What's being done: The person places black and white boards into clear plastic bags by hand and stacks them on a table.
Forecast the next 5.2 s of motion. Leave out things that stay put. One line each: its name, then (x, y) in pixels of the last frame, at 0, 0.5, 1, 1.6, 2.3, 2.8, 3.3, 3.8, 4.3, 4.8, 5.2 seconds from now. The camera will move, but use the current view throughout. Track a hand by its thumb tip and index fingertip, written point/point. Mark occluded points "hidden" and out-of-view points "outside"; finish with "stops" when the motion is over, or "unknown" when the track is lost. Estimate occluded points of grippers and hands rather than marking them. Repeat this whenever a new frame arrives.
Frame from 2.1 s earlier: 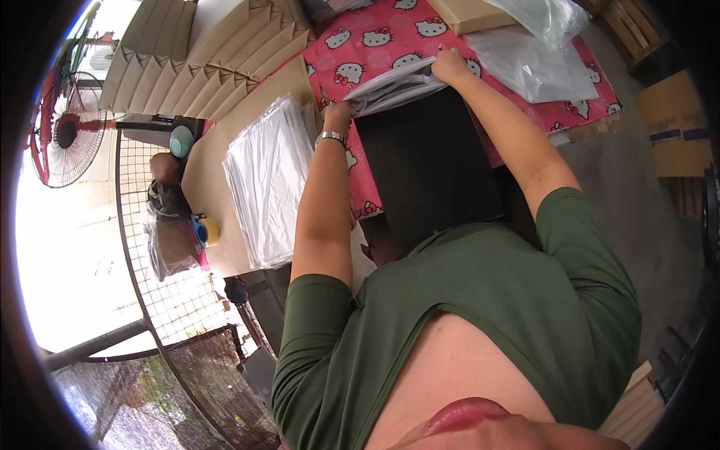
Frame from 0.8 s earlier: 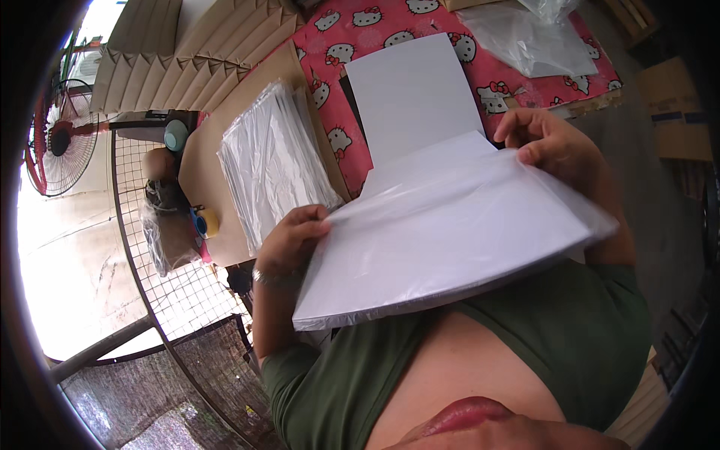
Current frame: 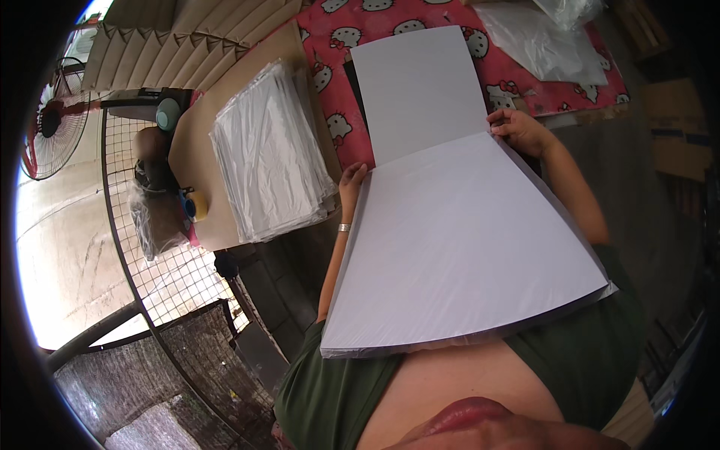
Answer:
black and white board: (450, 242) (454, 241) (340, 89) (263, 154) stops
clear plastic bag: (450, 247) (454, 246) (336, 83) (263, 154) stops
clear plastic bag: hidden hidden hidden hidden (542, 44) (534, 44) (438, 174) (441, 159) (437, 145) (457, 158) (445, 145)
left hand: (363, 166)/(361, 164) (386, 192)/(389, 177) (331, 163)/(338, 168) (248, 226)/(248, 227) (299, 180)/(287, 173) (384, 171)/(379, 159) (382, 149)/(390, 155) (375, 151)/(358, 151) (393, 158)/(394, 148) (386, 196)/(390, 178) (376, 201)/(380, 184)
right hand: (496, 131)/(490, 121) (497, 168)/(486, 157) (427, 108)/(422, 97) (344, 184)/(324, 162) (535, 50)/(536, 48) (501, 61)/(508, 60) (431, 142)/(436, 137) (441, 133)/(431, 126) (423, 103)/(421, 111) (479, 74)/(477, 93) (490, 56)/(481, 56)

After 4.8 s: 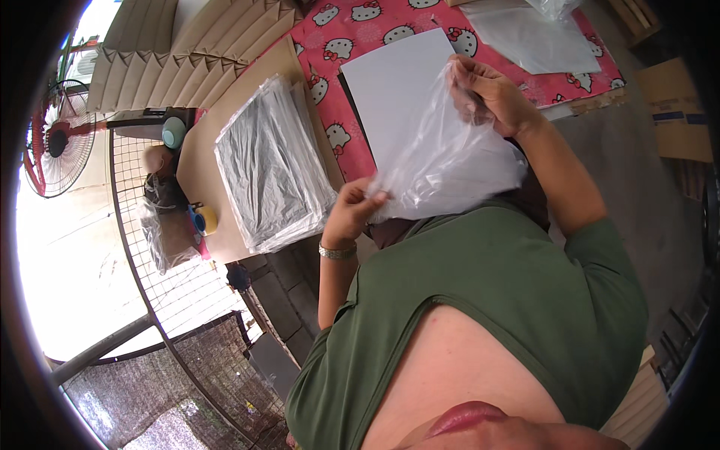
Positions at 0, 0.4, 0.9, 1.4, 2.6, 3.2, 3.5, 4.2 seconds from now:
black and white board: (405, 101) (405, 101) (405, 101) (405, 101) (396, 89) (395, 113) (396, 108) (429, 171)
clear plastic bag: (448, 157) (434, 146) (427, 146) (381, 135) (376, 45) (380, 97) (380, 93) (428, 171)
left hand: (383, 201)/(387, 183) (374, 206)/(378, 189) (369, 210)/(374, 194) (304, 148)/(324, 135) (190, 135)/(218, 103) (225, 144)/(238, 130) (256, 124)/(279, 109) (365, 163)/(363, 163)
right hand: (460, 73)/(461, 91) (469, 54)/(460, 55) (471, 49)/(451, 44) (458, 111)/(457, 105) outside (521, 52)/(492, 32) (501, 62)/(484, 52) (486, 124)/(478, 116)

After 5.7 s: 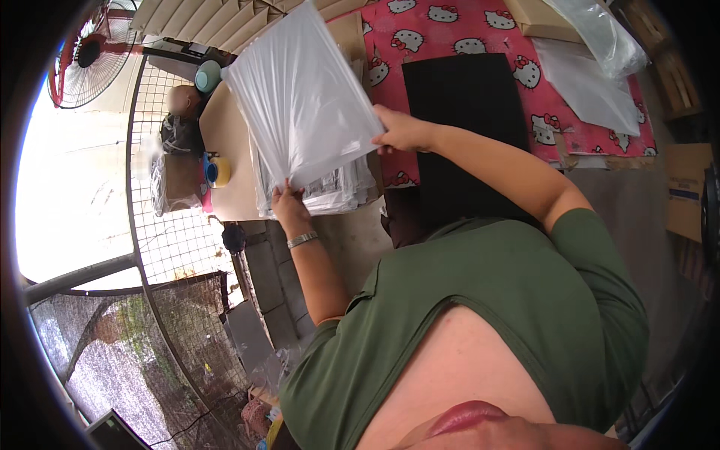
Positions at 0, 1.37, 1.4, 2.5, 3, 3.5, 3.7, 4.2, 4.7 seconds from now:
black and white board: (304, 99) (308, 131) stops
clear plastic bag: (304, 99) (308, 131) stops
clear plastic bag: hidden (586, 82) (588, 83) (500, 158) (488, 172) (485, 176) (454, 168) (459, 137) (457, 79)
left hand: (286, 181)/(283, 178) (353, 151)/(352, 139) (362, 150)/(364, 138) (436, 153)/(424, 149) (444, 152)/(446, 149) (402, 177)/(412, 165) (365, 162)/(384, 153) (363, 126)/(394, 122) (392, 82)/(397, 79)
right hand: (373, 141)/(368, 124) (574, 91)/(576, 90) (574, 91)/(576, 90) (468, 140)/(468, 141) (463, 122)/(461, 134) (519, 110)/(512, 129) (518, 144)/(506, 137) (536, 120)/(525, 119) (506, 68)/(500, 56)

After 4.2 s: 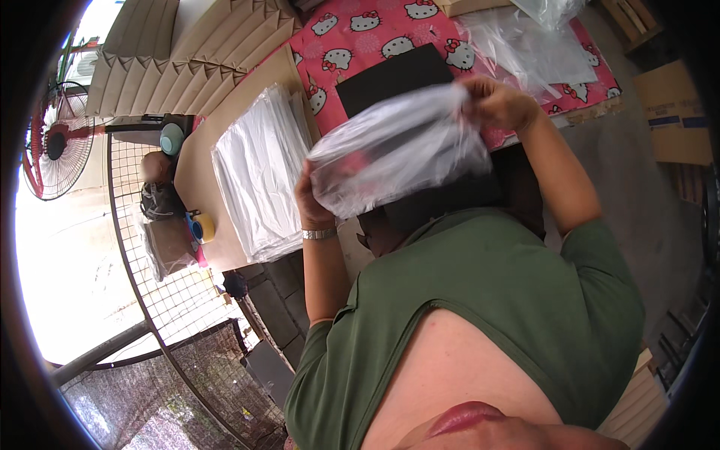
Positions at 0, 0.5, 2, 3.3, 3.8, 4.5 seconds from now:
black and white board: (411, 118) (411, 118) (428, 241) (441, 259) (421, 273) (366, 305)
clear plastic bag: (394, 148) (389, 80) (435, 237) (432, 272) (384, 298) (367, 308)
left hand: (304, 164)/(333, 150) (330, 106)/(335, 102) (329, 238)/(324, 245) (370, 211)/(379, 196) (240, 403)/(248, 438) (252, 394)/(259, 423)
right hand: (465, 106)/(455, 109) (435, 57)/(426, 47) (546, 177)/(523, 151) (482, 149)/(485, 150) (491, 136)/(491, 137) (495, 126)/(490, 126)

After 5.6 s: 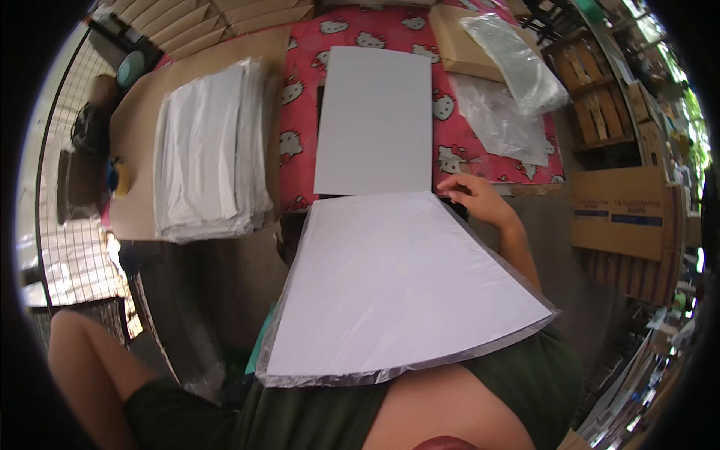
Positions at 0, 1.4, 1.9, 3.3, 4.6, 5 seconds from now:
black and white board: (388, 287) (186, 110) (202, 149) (237, 126) stops
clear plastic bag: (388, 290) (186, 110) (202, 149) (237, 126) stops
clear plastic bag: hidden hidden hidden (396, 211) (335, 202) (353, 170)
left hand: (191, 370)/(232, 417) (177, 196)/(175, 192) (162, 229)/(160, 220) (354, 194)/(362, 189) (228, 178)/(266, 151) (213, 195)/(245, 177)
right hand: (451, 195)/(443, 187) (278, 141)/(278, 122) (253, 209)/(246, 195) (386, 180)/(393, 181) (420, 222)/(408, 218) (442, 142)/(436, 148)

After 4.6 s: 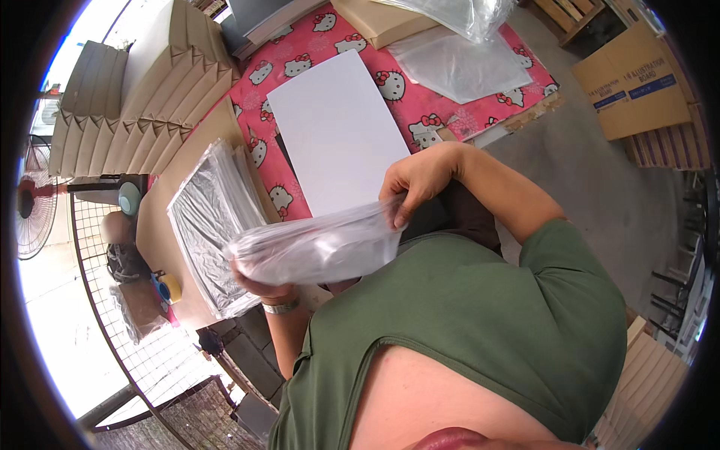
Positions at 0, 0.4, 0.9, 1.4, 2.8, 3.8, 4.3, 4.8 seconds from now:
black and white board: (338, 133) (338, 133) (338, 133) (338, 133) (321, 153) (411, 309) (400, 253) (331, 169)
clear plastic bag: (318, 245) (310, 218) (332, 196) (329, 179) (280, 80) (415, 327) (399, 258) (328, 173)
left hand: (232, 266)/(249, 230) (225, 288)/(237, 265) (254, 232)/(256, 210) (243, 201)/(253, 187) (233, 112)/(237, 120) (280, 340)/(284, 339) (330, 262)/(332, 266) (298, 231)/(294, 214)
right hand: (402, 226)/(392, 226) (375, 143)/(374, 152) (362, 140)/(371, 150) (368, 142)/(374, 146) (315, 43)/(323, 47) (480, 258)/(450, 233) (447, 203)/(432, 199) (410, 164)/(396, 146)

